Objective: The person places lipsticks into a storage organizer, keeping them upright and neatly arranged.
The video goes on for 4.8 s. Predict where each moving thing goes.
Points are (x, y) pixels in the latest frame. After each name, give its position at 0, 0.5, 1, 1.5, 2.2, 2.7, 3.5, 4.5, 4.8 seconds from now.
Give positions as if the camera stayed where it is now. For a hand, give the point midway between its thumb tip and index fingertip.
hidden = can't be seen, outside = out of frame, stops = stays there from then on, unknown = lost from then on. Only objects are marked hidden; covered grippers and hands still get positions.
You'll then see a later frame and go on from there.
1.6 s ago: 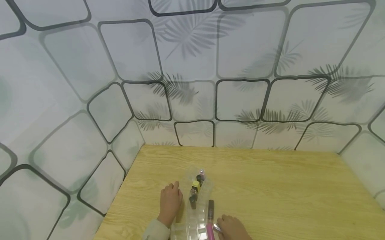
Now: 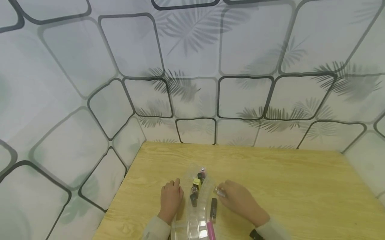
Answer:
silver lipstick: (221, 193) (222, 189) (222, 187) (220, 188) (226, 190) (220, 193) (208, 197) (195, 211) (194, 210)
left hand: (179, 186) (179, 187) (188, 184) (219, 198) (213, 193) (220, 191) (183, 182) (180, 183) (180, 184)
right hand: (218, 193) (219, 192) (220, 190) (217, 191) (226, 191) (218, 196) (207, 199) (194, 215) (193, 214)

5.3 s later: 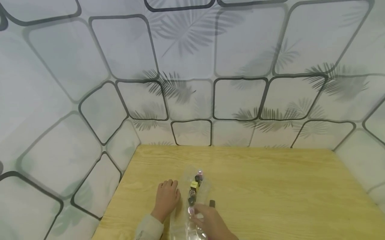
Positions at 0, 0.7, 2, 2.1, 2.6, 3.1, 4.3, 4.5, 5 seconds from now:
dark brown lipstick: (212, 204) (212, 204) (212, 204) (212, 204) (212, 204) (211, 214) (213, 206) (213, 205) (215, 200)
right hand: (190, 216) (189, 217) (191, 214) (191, 214) (195, 213) (212, 209) (215, 209) (215, 208) (216, 203)

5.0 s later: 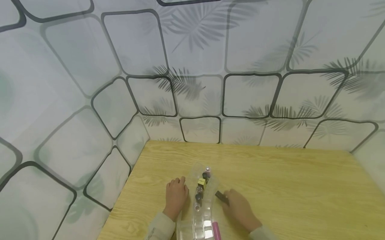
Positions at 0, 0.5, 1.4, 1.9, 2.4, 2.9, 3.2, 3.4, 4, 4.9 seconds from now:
dark brown lipstick: (223, 199) (227, 189) (229, 186) (227, 188) stops
left hand: (184, 183) (185, 182) (184, 183) (183, 182) (211, 184) (227, 191) (225, 189) (220, 188) (222, 197) (222, 195)
right hand: (224, 201) (225, 192) (229, 190) (226, 191) (224, 194) (224, 195) (224, 195) (228, 193) (229, 187) (223, 189)

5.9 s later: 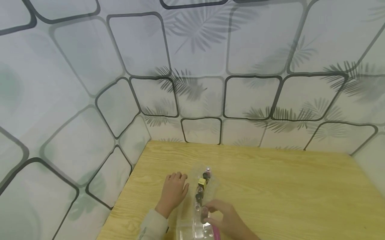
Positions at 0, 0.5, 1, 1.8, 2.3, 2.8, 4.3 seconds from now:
dark brown lipstick: (205, 215) (200, 223) (198, 221) (199, 218) stops
right hand: (203, 214) (199, 221) (195, 223) (197, 219) (197, 219) (197, 220) (215, 223)

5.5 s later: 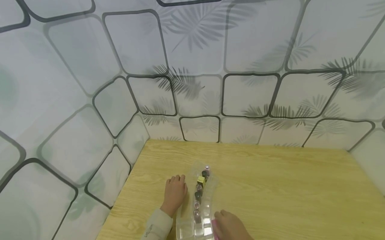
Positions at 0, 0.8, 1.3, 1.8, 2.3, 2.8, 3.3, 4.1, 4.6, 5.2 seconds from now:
pink lipstick: (215, 228) (222, 218) (226, 216) (227, 196) (229, 182) (231, 181) (230, 184) (224, 185) (219, 189) (204, 219)
left hand: (185, 181) (184, 181) (185, 181) (185, 181) (184, 181) (184, 178) (216, 181) (222, 191) (205, 188) (187, 177)
right hand: (214, 224) (220, 217) (225, 216) (224, 197) (226, 183) (228, 182) (227, 186) (221, 186) (216, 193) (202, 221)

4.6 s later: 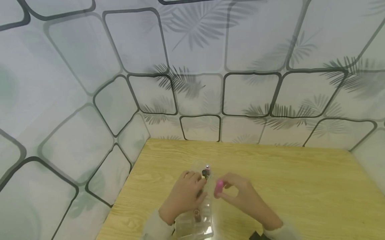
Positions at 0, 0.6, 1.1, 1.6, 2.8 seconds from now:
pink lipstick: (219, 189) (204, 218) (201, 224) (199, 226) (197, 227)
left hand: (206, 187) (187, 176) (184, 177) stops
right hand: (216, 192) (202, 220) (199, 225) (196, 230) (195, 227)

